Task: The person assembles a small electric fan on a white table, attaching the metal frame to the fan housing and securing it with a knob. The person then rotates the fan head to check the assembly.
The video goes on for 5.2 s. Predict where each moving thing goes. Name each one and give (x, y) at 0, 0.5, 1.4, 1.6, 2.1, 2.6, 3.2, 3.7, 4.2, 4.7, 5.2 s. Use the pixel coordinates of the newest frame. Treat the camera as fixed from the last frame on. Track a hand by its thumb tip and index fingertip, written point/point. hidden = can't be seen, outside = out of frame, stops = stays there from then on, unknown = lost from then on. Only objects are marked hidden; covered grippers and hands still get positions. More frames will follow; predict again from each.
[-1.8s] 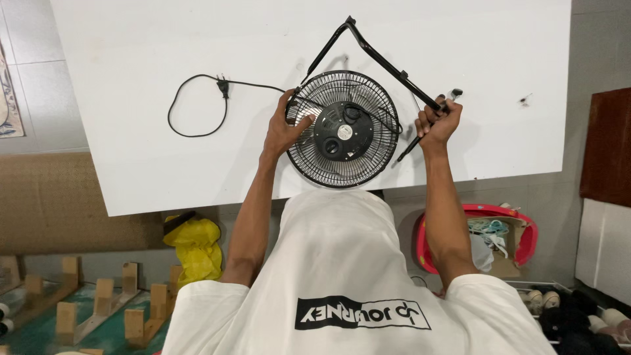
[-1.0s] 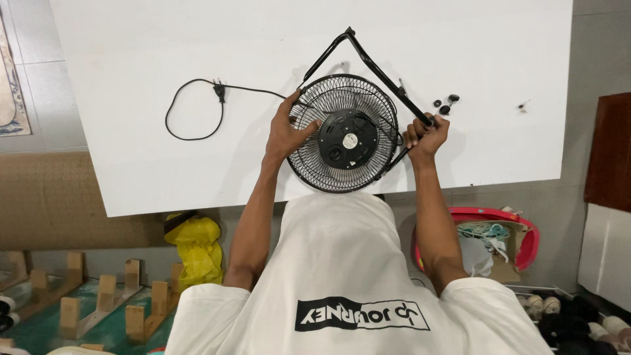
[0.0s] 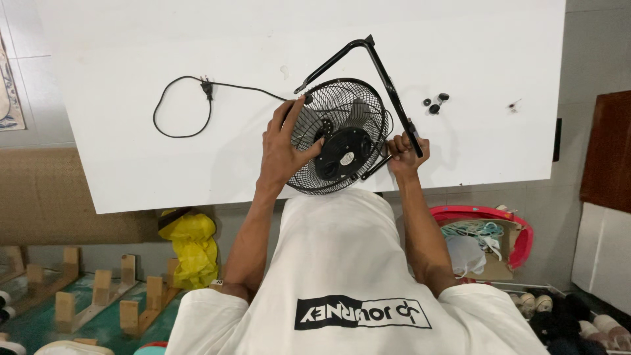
black tubular metal stand frame: (393, 96) (393, 106) (399, 111) (401, 106) (393, 102) (401, 102) (399, 102) (402, 104) (405, 104) stops
left hand: (322, 144)/(302, 98) (323, 156)/(308, 108) (325, 159)/(315, 112) (328, 161)/(320, 114) (320, 158)/(305, 113) (321, 157)/(302, 111) (321, 157)/(303, 112) (321, 156)/(302, 110) (323, 156)/(305, 111) (321, 156)/(309, 111) (321, 157)/(309, 108)
right hand: (419, 134)/(412, 147) (417, 136)/(411, 147) (402, 137)/(396, 146) (437, 124)/(405, 134) (393, 129)/(392, 128) (399, 134)/(397, 130) (397, 136)/(396, 136) (400, 137)/(397, 138) (400, 136)/(401, 140) (398, 138)/(400, 143) (404, 142)/(403, 145)

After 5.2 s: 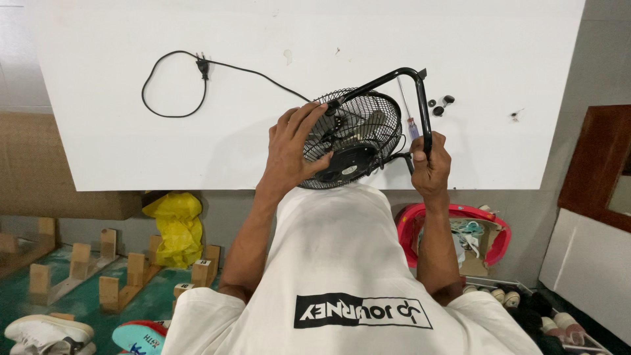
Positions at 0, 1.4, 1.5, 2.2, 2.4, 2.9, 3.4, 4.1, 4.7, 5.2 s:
black tubular metal stand frame: (424, 112) (422, 111) (421, 117) (417, 132) (421, 129) (417, 132) (421, 140) stops
black knob with screw: (449, 100) (449, 100) (449, 100) (449, 100) (449, 100) (449, 100) (449, 100) (444, 106) (437, 57) (346, 80)
left hand: (329, 158)/(324, 107) (334, 154)/(328, 111) (334, 154)/(329, 111) (335, 154)/(327, 106) (341, 153)/(328, 109) (336, 103)/(332, 102) (343, 111)/(353, 96) (344, 114)/(342, 106) (344, 114)/(341, 105) (345, 109)/(339, 102)
right hand: (418, 150)/(413, 152) (439, 126)/(412, 133) (425, 137)/(411, 137) (398, 164)/(407, 116) (401, 155)/(411, 118) (397, 156)/(401, 127) (420, 130)/(414, 121) (437, 106)/(445, 105) (436, 68)/(440, 44) (349, 93)/(344, 70)

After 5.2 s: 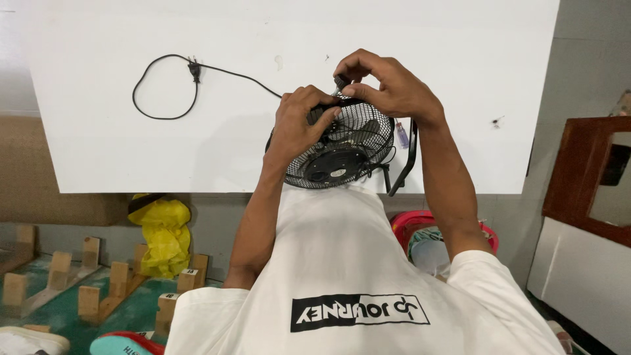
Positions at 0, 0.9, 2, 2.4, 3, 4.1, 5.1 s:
black knob with screw: (341, 82) (338, 90) (333, 90) (334, 88) (332, 91) (331, 88) (331, 94)
left hand: (339, 112)/(333, 105) (331, 116)/(330, 96) (325, 107)/(318, 90) (327, 109)/(327, 87) (329, 108)/(330, 87) (329, 106)/(328, 90) (330, 99)/(328, 94)
right hand: (343, 96)/(338, 74) (342, 103)/(336, 87) (333, 107)/(329, 91) (332, 103)/(341, 92) (334, 101)/(343, 90) (332, 84)/(337, 85) (400, 136)/(402, 119)

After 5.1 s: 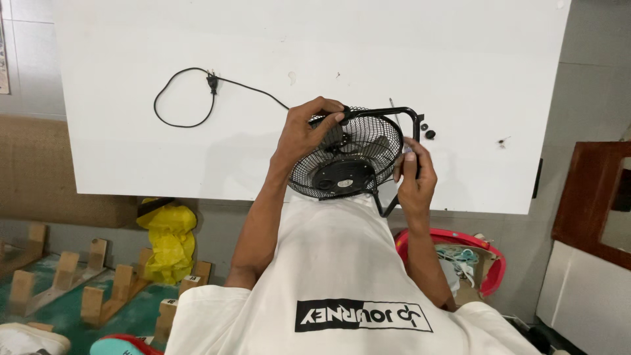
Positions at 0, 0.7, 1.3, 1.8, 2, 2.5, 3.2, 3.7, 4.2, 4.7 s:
right hand: (407, 152)/(410, 136) (411, 153)/(427, 128) (411, 153)/(426, 128) (411, 152)/(426, 127) (410, 152)/(425, 127) (410, 151)/(427, 126) (411, 152)/(428, 126) (409, 151)/(424, 125) (409, 150)/(427, 122) (410, 146)/(430, 121)

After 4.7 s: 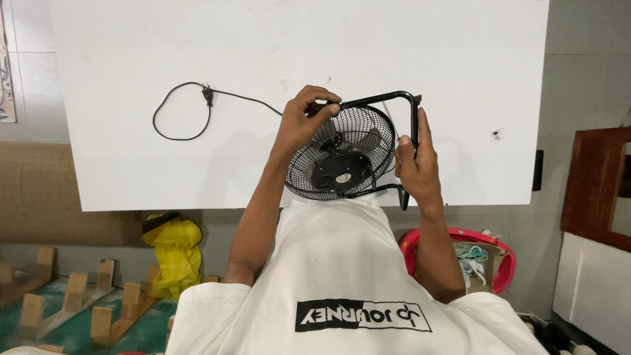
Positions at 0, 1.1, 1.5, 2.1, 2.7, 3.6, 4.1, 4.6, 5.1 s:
black tubular metal stand frame: (414, 138) (415, 132) (415, 131) (412, 127) (409, 124) (407, 114) (405, 110) stops
black knob with screw: (334, 105) (333, 102) (333, 99) (331, 98) (328, 95) (322, 92) stops
left hand: (337, 108)/(338, 100) (332, 94)/(339, 80) (327, 102)/(331, 79) (328, 94)/(329, 71) (330, 100)/(323, 77) (320, 92)/(325, 82) (320, 92)/(317, 78) (320, 95)/(314, 77) (323, 93)/(315, 86)
right hand: (403, 137)/(422, 111) (404, 128)/(421, 101) (403, 126)/(420, 100) (401, 122)/(417, 96) (398, 118)/(412, 91) (394, 107)/(406, 81) (391, 104)/(402, 77) stops

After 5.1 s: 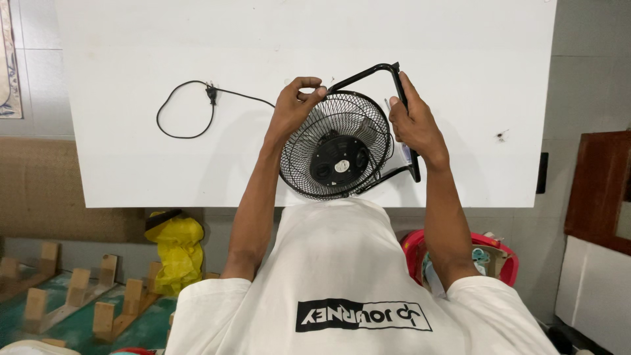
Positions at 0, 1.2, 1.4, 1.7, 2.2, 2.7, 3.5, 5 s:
black caged fan head with power cord: (334, 144) (336, 157) (342, 164) (346, 167) (348, 169) (347, 169) (348, 169) (328, 140)
black tubular metal stand frame: (405, 108) (421, 127) (429, 145) (435, 161) (437, 166) (435, 166) (435, 167) (400, 102)
black knob with screw: (321, 91) (332, 113) (341, 137) (348, 150) (352, 150) (350, 151) (350, 151) (310, 86)
left hand: (326, 91)/(317, 84) (336, 123)/(328, 110) (346, 146)/(340, 131) (348, 162)/(353, 145) (350, 170)/(353, 138) (353, 163)/(347, 148) (350, 162)/(351, 148) (317, 125)/(299, 96)
right hand: (391, 101)/(401, 75) (407, 125)/(420, 97) (416, 146)/(428, 116) (422, 166)/(440, 133) (421, 169)/(441, 137) (420, 172)/(440, 139) (419, 172)/(440, 140) (382, 81)/(384, 58)

